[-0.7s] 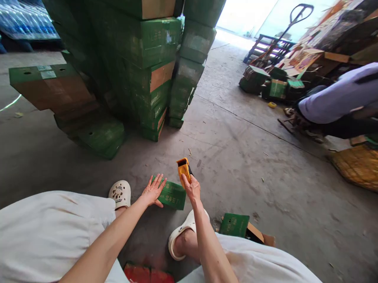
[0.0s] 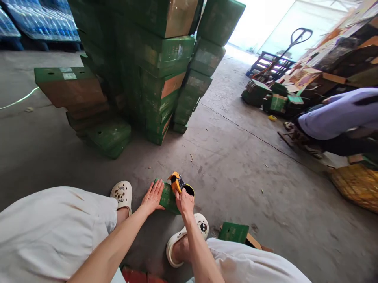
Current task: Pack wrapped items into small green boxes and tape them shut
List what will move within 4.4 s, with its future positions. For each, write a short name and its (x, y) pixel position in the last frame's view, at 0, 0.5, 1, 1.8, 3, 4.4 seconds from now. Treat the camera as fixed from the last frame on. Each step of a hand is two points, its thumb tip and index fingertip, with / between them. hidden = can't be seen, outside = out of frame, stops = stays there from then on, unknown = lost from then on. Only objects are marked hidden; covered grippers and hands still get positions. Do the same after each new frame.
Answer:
orange tape dispenser: (180, 186) (168, 190) (167, 191) (165, 190) (172, 195) (170, 196)
left hand: (164, 207)/(164, 184) (161, 205)/(164, 185) (156, 177)/(155, 182) (157, 180)/(153, 183) (132, 176)/(133, 177) (151, 183)/(150, 179)
right hand: (176, 190)/(179, 193) (169, 186)/(179, 194) (168, 187)/(177, 195) (166, 187)/(175, 195) (172, 191)/(183, 198) (171, 192)/(179, 199)

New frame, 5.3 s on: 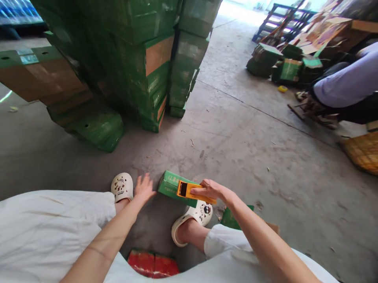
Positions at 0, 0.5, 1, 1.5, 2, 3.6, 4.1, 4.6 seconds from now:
small green cardboard box: (176, 189) (186, 190) (174, 182) (172, 182) (172, 183) (168, 183) (170, 184) (166, 186)
orange tape dispenser: (194, 191) (196, 194) (182, 185) (212, 187) (208, 187) (226, 196) (195, 188) hidden
left hand: (150, 197)/(152, 180) (173, 196)/(188, 174) (158, 191)/(167, 170) (158, 192)/(167, 170) (158, 192)/(169, 172) (173, 196)/(182, 175) (174, 197)/(182, 176) (166, 198)/(168, 174)
right hand: (189, 194)/(202, 196) (193, 193)/(207, 196) (182, 185)/(191, 189) (209, 187)/(221, 192) (202, 187)/(212, 190) (223, 195)/(232, 200) (190, 187)/(190, 184) unknown

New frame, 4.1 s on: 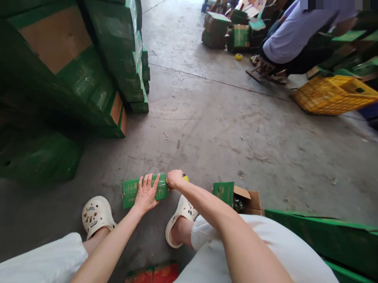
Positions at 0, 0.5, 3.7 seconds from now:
small green cardboard box: (145, 190) (142, 192) (133, 195)
left hand: (157, 199)/(159, 175) (148, 203)/(144, 178) (133, 200)/(120, 182)

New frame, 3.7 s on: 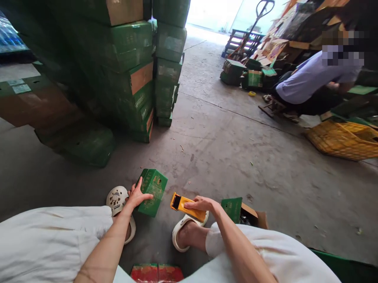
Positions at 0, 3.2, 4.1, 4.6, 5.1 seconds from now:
small green cardboard box: (151, 192) (163, 177) (156, 176) stops
orange tape dispenser: hidden (162, 180) (180, 199) (175, 196) (175, 191)
left hand: (151, 196)/(141, 179) (157, 193)/(148, 176) (154, 191)/(149, 171) (153, 188)/(148, 170) (151, 185)/(146, 168)

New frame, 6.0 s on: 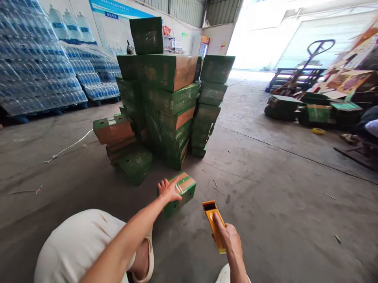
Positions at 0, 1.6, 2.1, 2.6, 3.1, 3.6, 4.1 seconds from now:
small green cardboard box: (179, 193) (128, 157) stops
orange tape dispenser: hidden (339, 258) (320, 260) (305, 261) (199, 216) (225, 189) (230, 217)
small green cardboard box: outside outside outside outside (196, 219) (197, 225) (195, 224)
left hand: (180, 201)/(177, 177) (157, 197)/(161, 191) (157, 203)/(166, 199) (156, 201)/(164, 197) (167, 214)/(175, 210) (181, 213)/(187, 214) (188, 193)/(186, 209)

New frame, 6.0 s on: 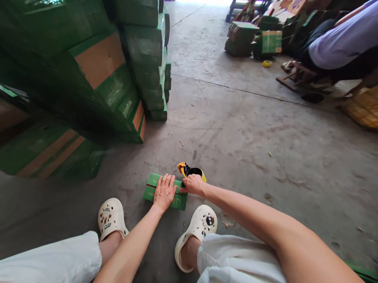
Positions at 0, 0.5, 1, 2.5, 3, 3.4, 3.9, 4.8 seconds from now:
orange tape dispenser: hidden (193, 173) (190, 178) (197, 186) (196, 194) (174, 174) (164, 183) (163, 191)
small green cardboard box: (166, 192) (166, 192) (164, 197) (166, 196) (166, 195) (167, 195) (166, 198) (163, 199)
left hand: (175, 185)/(175, 175) (164, 210)/(175, 182) (167, 212)/(171, 191) (163, 214)/(160, 185) (161, 214)/(158, 184) (162, 213)/(157, 184) (162, 213)/(157, 183) (157, 213)/(153, 185)

